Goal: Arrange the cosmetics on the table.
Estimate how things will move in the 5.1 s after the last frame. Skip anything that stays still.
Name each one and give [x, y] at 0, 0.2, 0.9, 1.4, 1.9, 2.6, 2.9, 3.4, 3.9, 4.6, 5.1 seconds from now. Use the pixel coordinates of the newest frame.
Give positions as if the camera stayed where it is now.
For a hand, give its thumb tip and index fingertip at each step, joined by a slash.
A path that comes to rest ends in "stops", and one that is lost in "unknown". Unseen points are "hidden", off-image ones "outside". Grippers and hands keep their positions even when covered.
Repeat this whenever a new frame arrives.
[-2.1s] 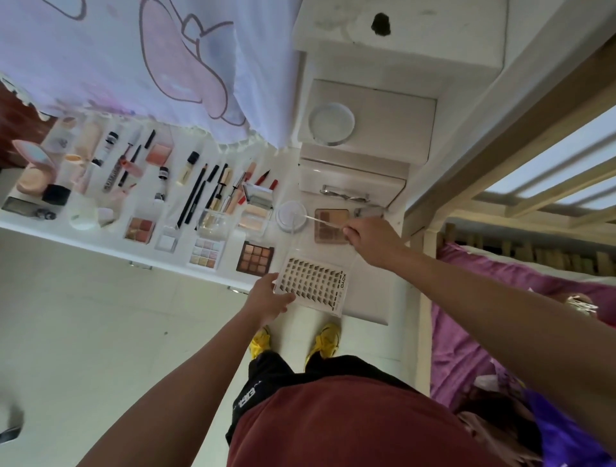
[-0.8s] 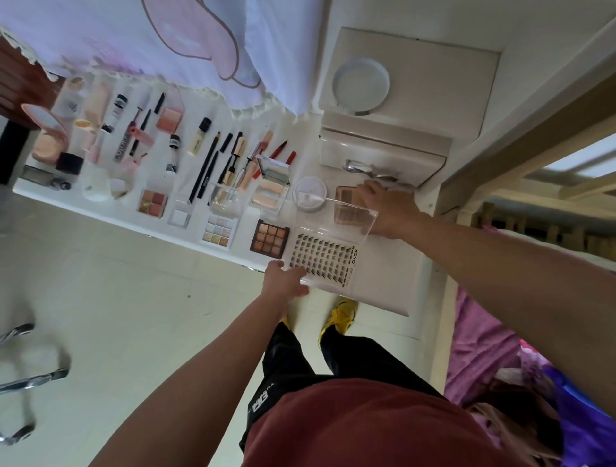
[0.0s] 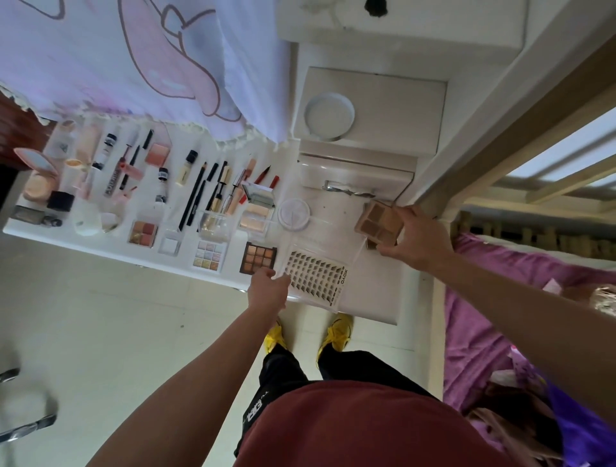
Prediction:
tan four-pan contour palette: [379, 222] [397, 219] [335, 212] [311, 205] [310, 196] [314, 217] [311, 232] [345, 251] [371, 255] [410, 246] [366, 232]
left hand: [288, 278]/[276, 273] [295, 255]/[293, 248] [308, 210]/[312, 206] [314, 238]/[294, 183] [295, 207]/[297, 173] [295, 227]/[299, 181] [294, 238]/[301, 199] [317, 263]/[326, 239] [342, 265]/[352, 247] [325, 236]/[327, 222] [303, 236]/[302, 206]
right hand: [377, 247]/[392, 208] [390, 246]/[411, 210] [358, 207]/[354, 193] [339, 204]/[334, 209] [334, 206]/[327, 180] [332, 191]/[327, 198] [359, 176]/[344, 189] [407, 197]/[389, 208] [436, 210]/[404, 219] [449, 222]/[436, 216] [385, 205]/[377, 201]

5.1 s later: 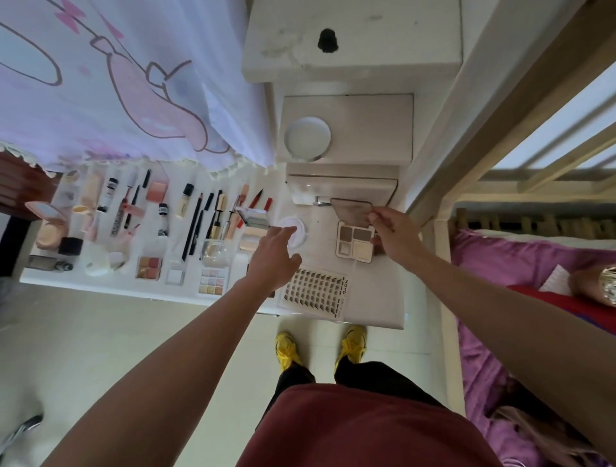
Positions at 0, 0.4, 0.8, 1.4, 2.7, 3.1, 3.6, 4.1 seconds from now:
tan four-pan contour palette: [355, 243] [328, 248] stops
silver mirrored powder compact: [379, 245] [379, 245] [379, 245] [366, 232] [276, 237] [282, 259] [293, 265] [320, 277]
left hand: [297, 254]/[293, 226] [296, 258]/[288, 226] [293, 257]/[286, 226] [288, 244]/[286, 227] [304, 211]/[305, 191] [300, 223]/[296, 192] [303, 227]/[302, 200] [316, 258]/[317, 223]
right hand: [372, 215]/[364, 211] [347, 220]/[338, 219] [346, 220]/[343, 231] [356, 253]/[387, 227] [341, 238]/[325, 214] [328, 228]/[315, 223] [330, 234]/[320, 216] [378, 204]/[359, 222]

